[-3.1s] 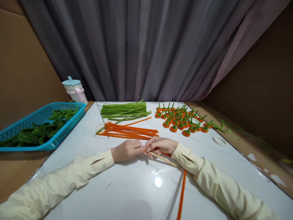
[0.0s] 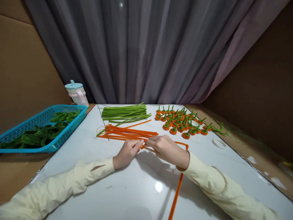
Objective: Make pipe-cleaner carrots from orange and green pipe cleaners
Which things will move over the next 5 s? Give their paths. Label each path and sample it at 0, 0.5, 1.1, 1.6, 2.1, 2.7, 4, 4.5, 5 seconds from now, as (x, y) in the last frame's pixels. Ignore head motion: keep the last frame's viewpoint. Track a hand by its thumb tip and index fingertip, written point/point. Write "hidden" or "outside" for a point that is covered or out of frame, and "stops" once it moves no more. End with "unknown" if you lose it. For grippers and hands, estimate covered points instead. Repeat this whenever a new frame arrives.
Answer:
wooden stick: (151, 150) (159, 153) (160, 162) (159, 157) (158, 157) (157, 156) (158, 156) (157, 157) (156, 147)
long orange pipe cleaner: (181, 177) (175, 172) (182, 176) (183, 177) (182, 177) (182, 177) (181, 177) (182, 177) (178, 169)
left hand: (143, 140)/(137, 151) (143, 142)/(138, 153) (143, 155)/(145, 157) (143, 150)/(145, 154) (146, 154)/(145, 155) (147, 156)/(144, 155) (145, 153)/(144, 154) (144, 153)/(144, 157) (144, 141)/(143, 146)
right hand: (150, 145)/(147, 149) (142, 143)/(146, 149) (147, 153)/(147, 160) (148, 151)/(146, 155) (147, 151)/(148, 155) (147, 151)/(149, 155) (147, 150)/(148, 155) (147, 151)/(146, 156) (145, 141)/(149, 148)

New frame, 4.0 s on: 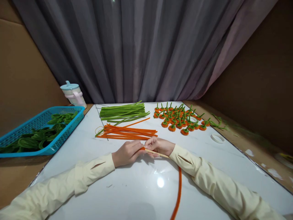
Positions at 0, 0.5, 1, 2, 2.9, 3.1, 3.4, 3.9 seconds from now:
wooden stick: (157, 153) (156, 155) (154, 145) (165, 143) (140, 122) (140, 129) (141, 129) (159, 145)
long orange pipe cleaner: (180, 173) (180, 173) (176, 165) (172, 160) (190, 177) (191, 174) (192, 172) (190, 166)
left hand: (144, 151)/(143, 152) (143, 151)/(143, 155) (142, 139)/(142, 145) (140, 132)/(139, 141) (131, 128)/(135, 125) (134, 130)/(137, 131) (135, 129)/(137, 133) (134, 131)/(140, 128)
right hand: (146, 148)/(147, 153) (145, 149)/(145, 154) (143, 140)/(148, 146) (144, 134)/(148, 141) (140, 136)/(142, 145) (153, 132)/(147, 135) (151, 128)/(148, 134) (140, 134)/(141, 142)

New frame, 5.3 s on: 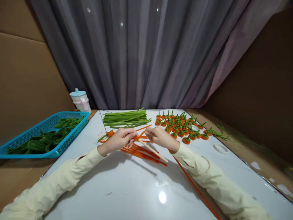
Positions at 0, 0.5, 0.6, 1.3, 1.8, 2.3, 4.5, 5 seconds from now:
wooden stick: (152, 150) (149, 137) (144, 136) (156, 144) (154, 135) (142, 128) (149, 146) (156, 131)
long orange pipe cleaner: (185, 173) (166, 187) (165, 184) (182, 169) (172, 178) (171, 174) (144, 138) (139, 132)
left hand: (138, 133)/(135, 141) (131, 135)/(140, 133) (128, 137)/(139, 135) (137, 129)/(140, 132) (133, 137)/(144, 134) (126, 133)/(135, 131) (128, 142)/(141, 142) (138, 131)/(142, 134)
right hand: (152, 136)/(151, 139) (130, 144)/(134, 157) (131, 144)/(135, 157) (144, 137)/(147, 144) (138, 139)/(139, 146) (143, 146)/(140, 150) (157, 137)/(150, 141) (155, 132)/(148, 134)

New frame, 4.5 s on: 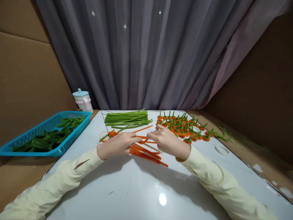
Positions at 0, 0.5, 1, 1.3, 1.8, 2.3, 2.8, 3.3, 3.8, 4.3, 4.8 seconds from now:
wooden stick: (151, 147) (158, 132) (156, 138) (148, 144) (152, 142) (150, 142) (166, 152) (152, 134) (150, 140) stops
long orange pipe cleaner: (146, 139) (141, 133) (179, 146) (182, 138) (144, 141) (146, 139) (177, 156) (168, 161) (165, 169) stops
left hand: (130, 142)/(142, 142) (140, 131)/(144, 134) (131, 143)/(145, 138) (131, 146)/(144, 146) (140, 139)/(146, 142) (145, 143)/(147, 148) (145, 152)/(148, 153) (139, 140)/(144, 139) (139, 144)/(145, 143) stops
right hand: (158, 138)/(152, 142) (157, 133)/(150, 134) (153, 151)/(149, 147) (155, 146)/(152, 149) (158, 140)/(152, 145) (151, 142)/(152, 147) (149, 147)/(155, 153) (143, 141)/(143, 148) (144, 146)/(143, 153) stops

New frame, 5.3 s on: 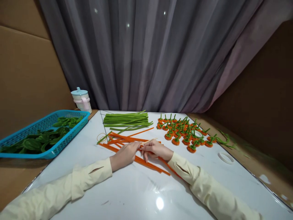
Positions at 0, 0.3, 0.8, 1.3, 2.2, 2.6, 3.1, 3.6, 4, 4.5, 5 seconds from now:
wooden stick: (143, 145) (143, 150) (145, 156) (149, 163) (160, 178) (159, 166) (156, 156) (155, 153) (156, 156) (153, 153) hidden
long orange pipe cleaner: (166, 164) (142, 148) (177, 147) (169, 139) (166, 185) (163, 182) (161, 181) (162, 180) (162, 180) (162, 179) (182, 187)
left hand: (135, 149)/(140, 150) (138, 150)/(139, 152) (141, 160)/(139, 161) (144, 159)/(138, 160) (143, 173)/(139, 171) (142, 166)/(146, 162) (139, 160)/(143, 158) (141, 156)/(144, 155) (140, 160)/(146, 159) (140, 158)/(140, 159) (136, 171)/(140, 171)
right hand: (141, 149)/(143, 156) (154, 153)/(150, 155) (153, 155)/(150, 157) (152, 156)/(149, 158) (144, 165)/(145, 177) (146, 162)/(146, 170) (144, 159)/(145, 172) (144, 158)/(143, 170) (144, 159)/(143, 166) (144, 157)/(142, 166) (150, 172)/(152, 182)

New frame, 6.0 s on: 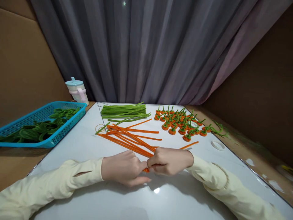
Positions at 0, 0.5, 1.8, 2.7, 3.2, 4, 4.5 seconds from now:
wooden stick: hidden (159, 174) (165, 170) (164, 168) (158, 147) (148, 135) (145, 138)
long orange pipe cleaner: (185, 147) (186, 149) (185, 152) (185, 153) (162, 162) (160, 160) (159, 160)
left hand: (146, 180)/(143, 169) (149, 175)/(145, 172) (149, 177)/(154, 168) (145, 170)/(144, 172) (143, 156)/(148, 149) (138, 142)/(138, 143) (137, 144)/(136, 148)
right hand: (152, 168)/(154, 177) (149, 167)/(155, 173) (152, 165)/(153, 170) (151, 163)/(151, 170) (146, 151)/(146, 159) (142, 142)/(141, 152) (144, 148)/(142, 155)

